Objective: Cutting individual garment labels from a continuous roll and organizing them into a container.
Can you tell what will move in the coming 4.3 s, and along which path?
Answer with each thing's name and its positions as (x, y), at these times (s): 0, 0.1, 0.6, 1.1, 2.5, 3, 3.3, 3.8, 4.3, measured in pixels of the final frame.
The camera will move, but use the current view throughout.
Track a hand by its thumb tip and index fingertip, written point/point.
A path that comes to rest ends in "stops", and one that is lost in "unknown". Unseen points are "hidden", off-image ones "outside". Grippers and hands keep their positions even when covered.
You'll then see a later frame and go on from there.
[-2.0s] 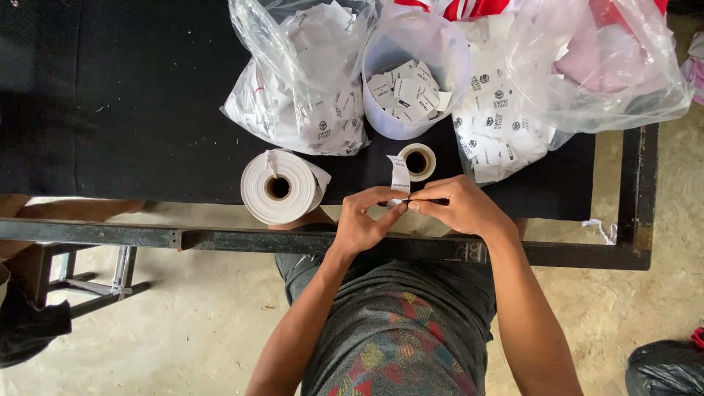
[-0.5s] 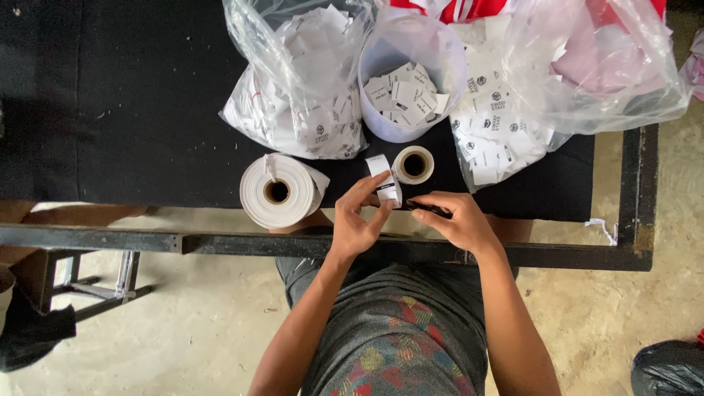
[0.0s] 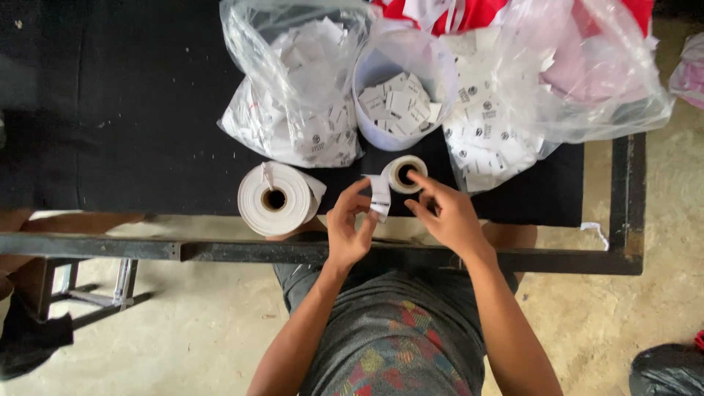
white printed label piece: (380, 192) (380, 194) (400, 205) (413, 184) (419, 174) (415, 184) (413, 182) (411, 182) (400, 184)
left hand: (369, 209)/(367, 180) (370, 217)/(371, 192) (382, 214)/(377, 219) (384, 208)/(377, 212) unknown
right hand: (410, 205)/(409, 174) (412, 198)/(410, 178) (428, 194)/(423, 174) (416, 197)/(414, 198) (420, 187)/(420, 194) (415, 195)/(418, 209) (413, 197)/(415, 207) (408, 197)/(408, 204) (403, 204)/(402, 204)

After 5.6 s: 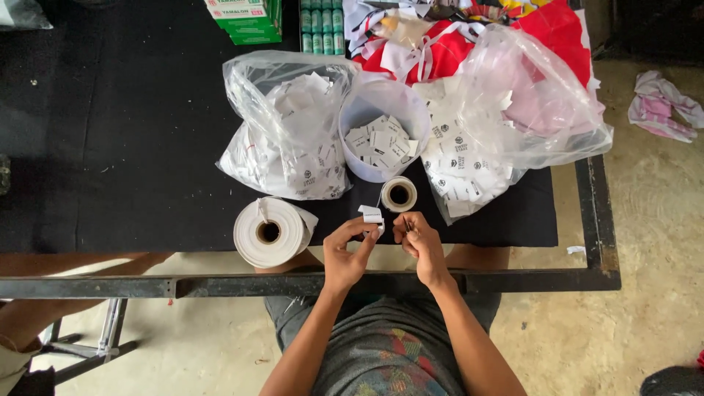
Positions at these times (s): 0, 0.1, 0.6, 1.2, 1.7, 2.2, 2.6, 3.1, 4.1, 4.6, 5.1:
left hand: (377, 229)/(378, 226) (378, 230)/(378, 226) (382, 234)/(377, 227) (388, 239)/(390, 229) stops
right hand: (409, 229)/(394, 224) (407, 227)/(392, 224) (396, 243)/(391, 229) stops

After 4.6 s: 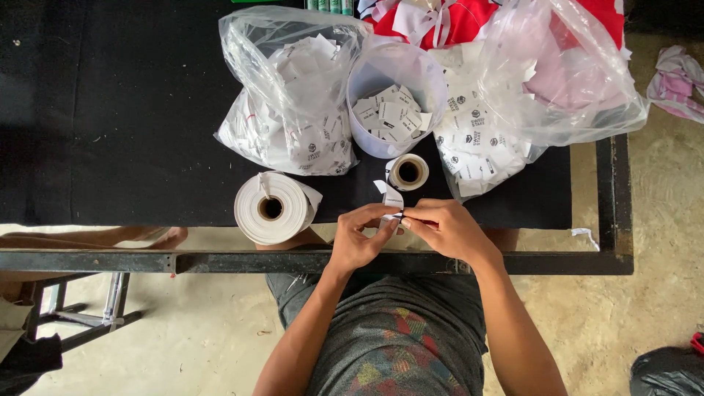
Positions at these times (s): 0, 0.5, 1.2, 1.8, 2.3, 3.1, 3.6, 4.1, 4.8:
black thread snips: (410, 217) (411, 217) (411, 216) (426, 207) (427, 204) (426, 202) (428, 216) (420, 217) (411, 215)
left hand: (399, 219)/(404, 209) (399, 220)/(404, 209) (398, 221)/(403, 210) (394, 222)/(381, 187) (386, 210)/(379, 221) (394, 215)/(391, 209) (392, 213)/(390, 207) (394, 218)/(392, 208) (395, 220)/(394, 210)
right hand: (409, 220)/(394, 213) (409, 220)/(394, 212) (410, 219)/(394, 213) (397, 208)/(398, 205) (399, 203)/(400, 201) (401, 202)/(401, 200) (412, 221)/(413, 207) (409, 219)/(399, 218) (409, 215)/(396, 216)

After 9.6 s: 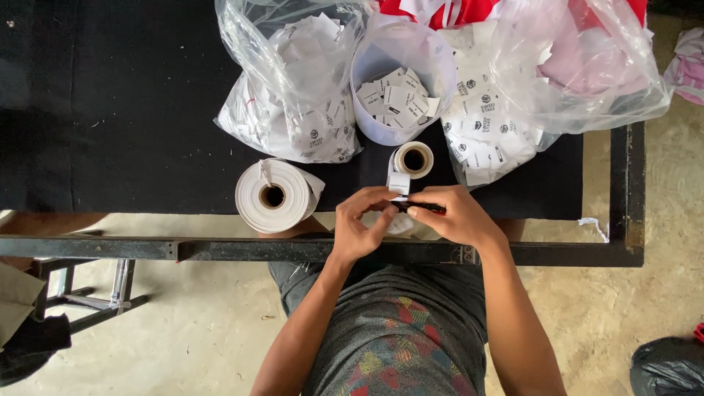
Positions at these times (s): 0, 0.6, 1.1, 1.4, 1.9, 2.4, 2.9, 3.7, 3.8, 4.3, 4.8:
black thread snips: (422, 206) (435, 193) (421, 216) (419, 224) (429, 224) (431, 224) (433, 225) (428, 217) (435, 215) (429, 203) (443, 193)
white printed label piece: (399, 184) (409, 178) (392, 191) (385, 156) (401, 71) (398, 98) stops
left hand: (392, 206)/(396, 195) (387, 198)/(384, 192) (397, 202)/(395, 203) (402, 172)/(397, 172) (394, 80)/(397, 63) (384, 152)/(395, 143) (382, 243)/(381, 239) (390, 219)/(388, 197) (389, 219)/(386, 200) (397, 212)/(389, 210) (394, 216)/(395, 211)
right hand: (409, 207)/(402, 205) (410, 190)/(414, 200) (397, 210)/(398, 216) (405, 212)/(407, 220) (414, 215)/(406, 216) (414, 210)/(406, 213) (415, 212)/(407, 212) (399, 209)/(398, 210) (403, 208)/(403, 209) (401, 202)/(400, 200) (416, 180)/(418, 183)

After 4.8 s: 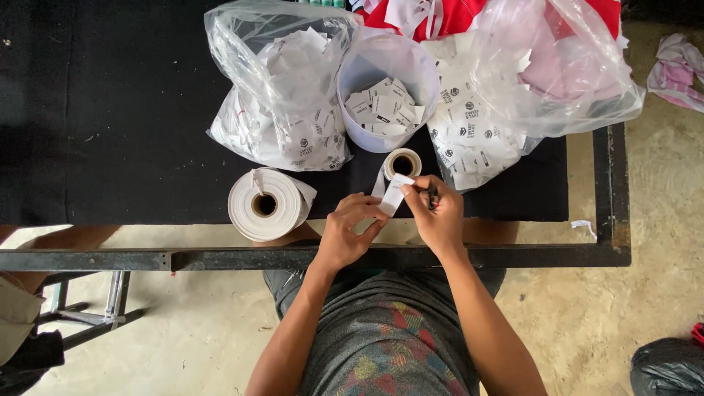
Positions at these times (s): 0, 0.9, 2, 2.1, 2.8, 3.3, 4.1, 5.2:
small roll of white label tape: (403, 166) (395, 176) (390, 183) stops
black thread snips: (431, 198) (483, 227) (398, 211) (401, 217) (423, 207) (416, 221) (415, 213) (413, 216)
left hand: (384, 221)/(385, 217) (375, 209)/(374, 193) (386, 236)/(380, 221) (385, 231)/(372, 223) (384, 217)/(389, 208) (384, 215)/(386, 208) (377, 210)/(384, 209) (383, 222)/(386, 203)
right hand: (404, 186)/(406, 189) (463, 201)/(461, 204) (381, 209)/(381, 201) (382, 214)/(380, 213) (405, 197)/(403, 194) (398, 212)/(399, 220) (408, 215)/(399, 208) (398, 213)/(398, 205)

